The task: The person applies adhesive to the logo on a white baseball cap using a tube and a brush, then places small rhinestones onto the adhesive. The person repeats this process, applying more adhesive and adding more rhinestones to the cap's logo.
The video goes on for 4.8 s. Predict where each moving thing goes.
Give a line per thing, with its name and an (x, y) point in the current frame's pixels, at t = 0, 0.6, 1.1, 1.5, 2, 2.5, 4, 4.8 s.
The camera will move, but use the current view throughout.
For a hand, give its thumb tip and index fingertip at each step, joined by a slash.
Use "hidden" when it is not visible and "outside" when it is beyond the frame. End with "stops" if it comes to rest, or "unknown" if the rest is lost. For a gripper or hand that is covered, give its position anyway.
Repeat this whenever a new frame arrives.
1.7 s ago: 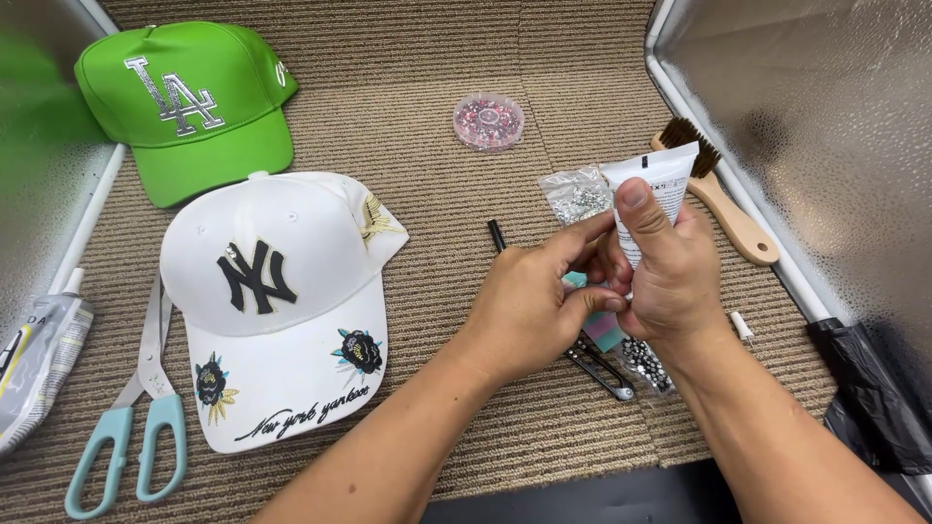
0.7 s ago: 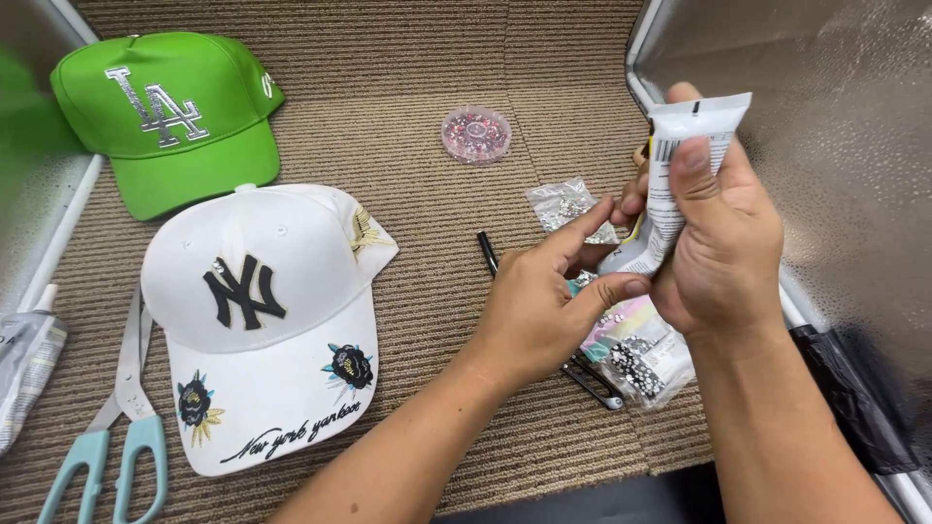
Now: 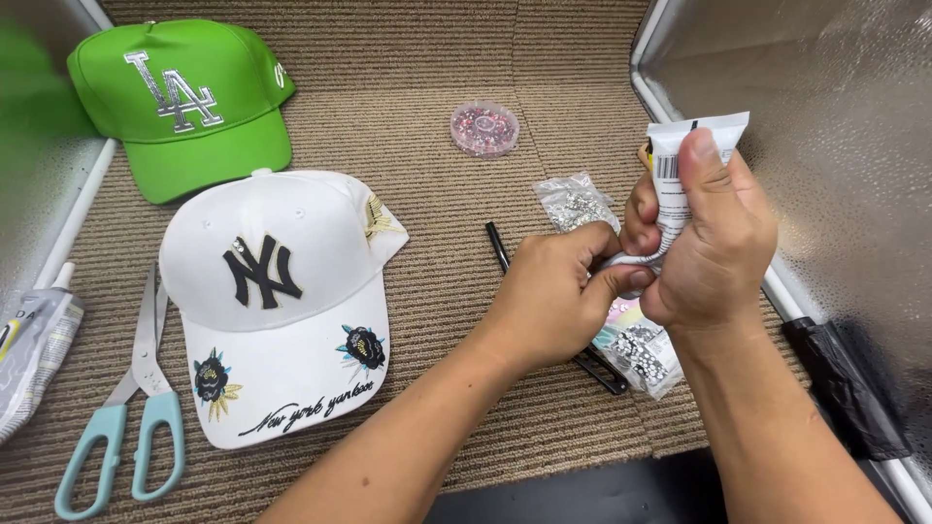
white and yellow glue tube: (673, 201) (727, 200) (420, 130) (313, 124) (190, 94) (181, 107) (152, 112) (148, 113)
white NY baseball cap: (277, 300) (277, 300) (277, 300) (292, 315) (285, 298) stops
left hand: (642, 272)/(618, 273) (672, 255)/(625, 184) (268, 363)/(182, 174) (288, 333)/(237, 189) (277, 310)/(218, 188) stops
right hand: (700, 130)/(669, 154) (708, 149)/(717, 188) outside/(402, 34) outside/(292, 47) outside/(197, 31) outside/(196, 58) (101, 1)/(172, 66) (99, 10)/(169, 75)

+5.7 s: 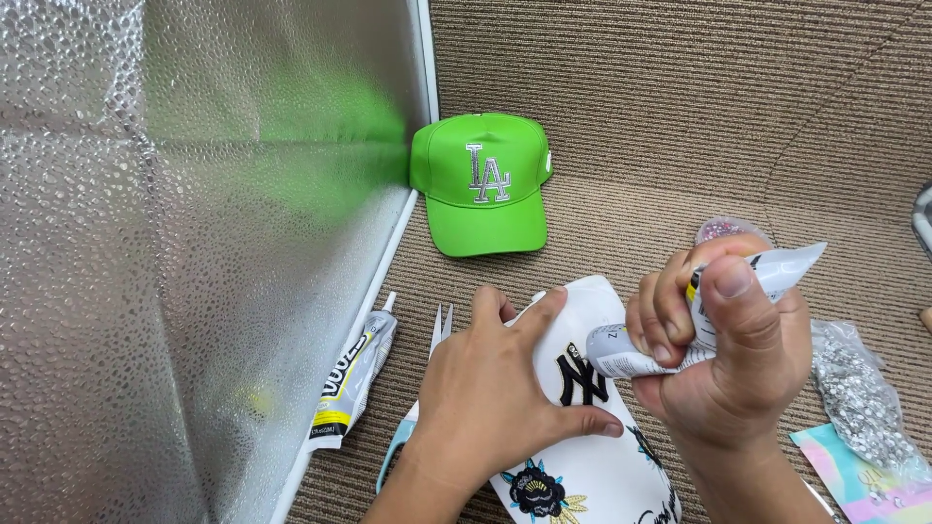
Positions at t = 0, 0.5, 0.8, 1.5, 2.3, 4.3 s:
white and yellow glue tube: (699, 323) (700, 324) (698, 324) (720, 319) (717, 310) outside
white NY baseball cap: (585, 400) (585, 400) (585, 399) (586, 400) (584, 399) (616, 432)
left hand: (623, 432)/(559, 289) (622, 434)/(561, 291) (621, 432)/(561, 290) (620, 434)/(561, 290) (613, 432)/(564, 288) (637, 476)/(600, 287)
right hand: (721, 264)/(694, 286) (720, 268)/(698, 291) (714, 270)/(697, 295) (749, 259)/(718, 300) (759, 237)/(718, 259) outside

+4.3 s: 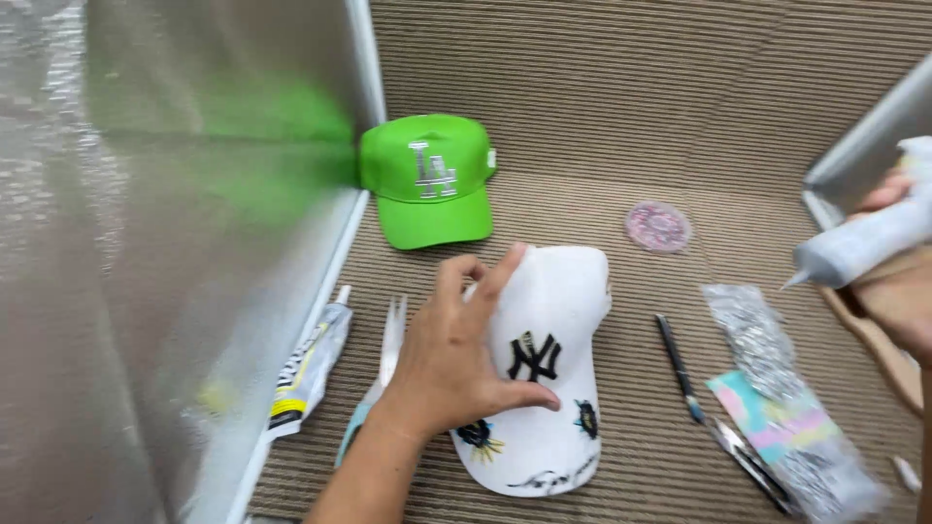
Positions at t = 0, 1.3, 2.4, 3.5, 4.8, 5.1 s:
white and yellow glue tube: (881, 233) (847, 344) stops
white NY baseball cap: (536, 374) (585, 329) (585, 329) (585, 329) (594, 354) (590, 353)
black rhinestone picker pen with blue tip: (677, 367) (677, 367) (892, 427) (854, 421) (767, 313) (718, 301)
left hand: (556, 410)/(514, 248) (601, 350)/(585, 345) (605, 375)/(595, 353) (607, 379)/(597, 340) (615, 367)/(557, 253) (613, 363)/(548, 255)
right hand: (931, 209)/(892, 195) (785, 425)/(777, 420) (837, 428)/(829, 422) (804, 419)/(807, 435) (734, 317)/(739, 331) (678, 304)/(680, 304)

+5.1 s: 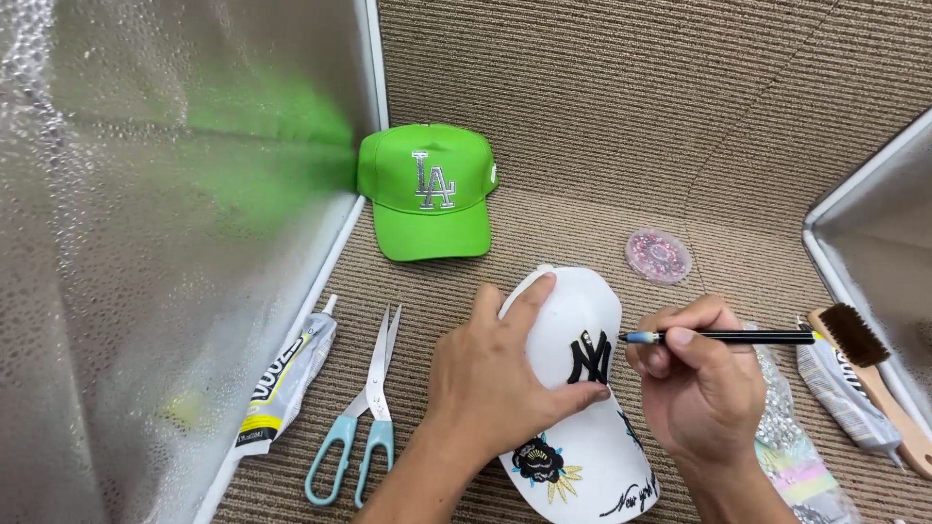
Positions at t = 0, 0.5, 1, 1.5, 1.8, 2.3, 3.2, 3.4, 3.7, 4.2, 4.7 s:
black rhinestone picker pen with blue tip: (718, 336) (697, 344) (686, 349) (681, 348) (679, 351) stops
right hand: (677, 337)/(679, 337) (641, 342)/(644, 340) (629, 343)/(630, 341) (625, 343)/(627, 341) stops

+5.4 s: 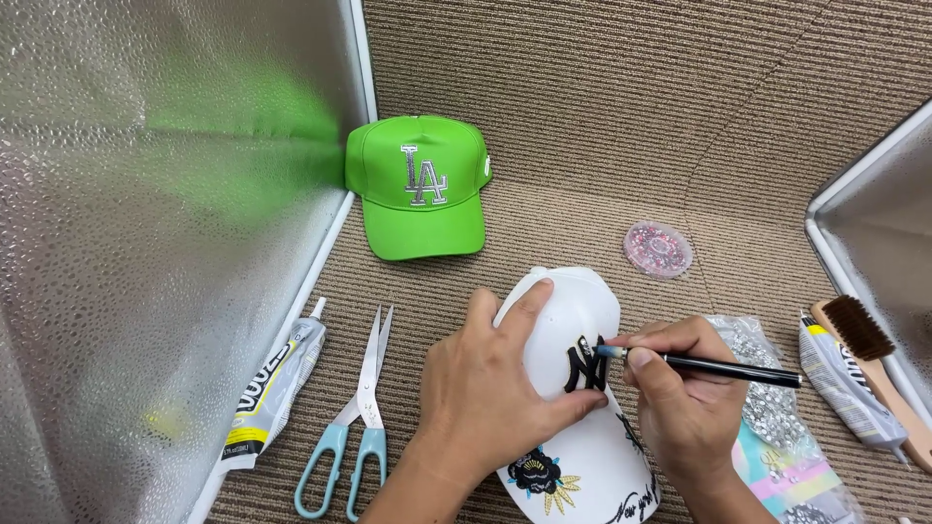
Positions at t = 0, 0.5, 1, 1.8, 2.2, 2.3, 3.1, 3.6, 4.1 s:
white and yellow glue tube: (849, 384) (849, 384) (849, 384) (849, 384) (849, 384) (849, 384) (871, 357) (926, 380) (864, 341)
white NY baseball cap: (580, 384) (580, 384) (558, 382) (563, 381) (569, 384) (575, 386) (571, 394) (569, 400) (560, 426)
black rhinestone picker pen with blue tip: (699, 365) (691, 367) (696, 350) (757, 334) (693, 361) (678, 373) (684, 393) stops
left hand: (603, 401)/(545, 284) (603, 402)/(545, 284) (538, 330)/(525, 274) (553, 329)/(521, 275) (553, 328)/(503, 255) (577, 351)/(512, 257) (536, 327)/(509, 264) (588, 412)/(531, 278) (594, 456)/(542, 294)
right hand: (635, 352)/(639, 349) (630, 350)/(632, 347) (647, 327)/(644, 311) (693, 311)/(683, 294) (662, 375)/(705, 387) (665, 383)/(703, 393) (845, 381)/(879, 373) outside/(929, 336) outside/(833, 345)

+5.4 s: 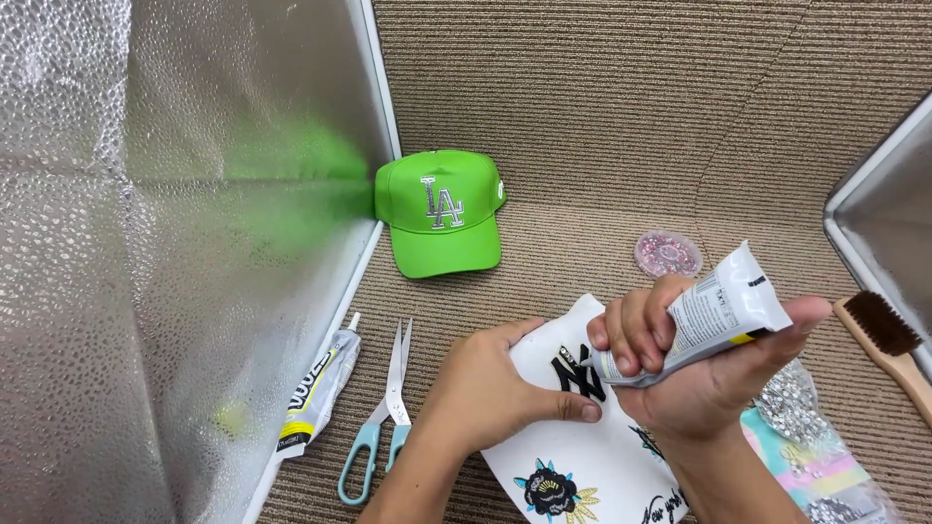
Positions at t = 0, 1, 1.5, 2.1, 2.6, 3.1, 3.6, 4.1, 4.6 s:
white and yellow glue tube: (692, 323) (677, 325) (667, 329) (664, 330) (659, 331) (657, 329) (660, 328) (666, 324) (698, 282)
right hand: (823, 321)/(673, 347) (784, 320)/(654, 353) (774, 320)/(648, 356) (761, 316)/(646, 359) (754, 316)/(643, 361) (750, 314)/(644, 359) (752, 317)/(642, 358) (767, 311)/(650, 356) (649, 319)/(669, 262)

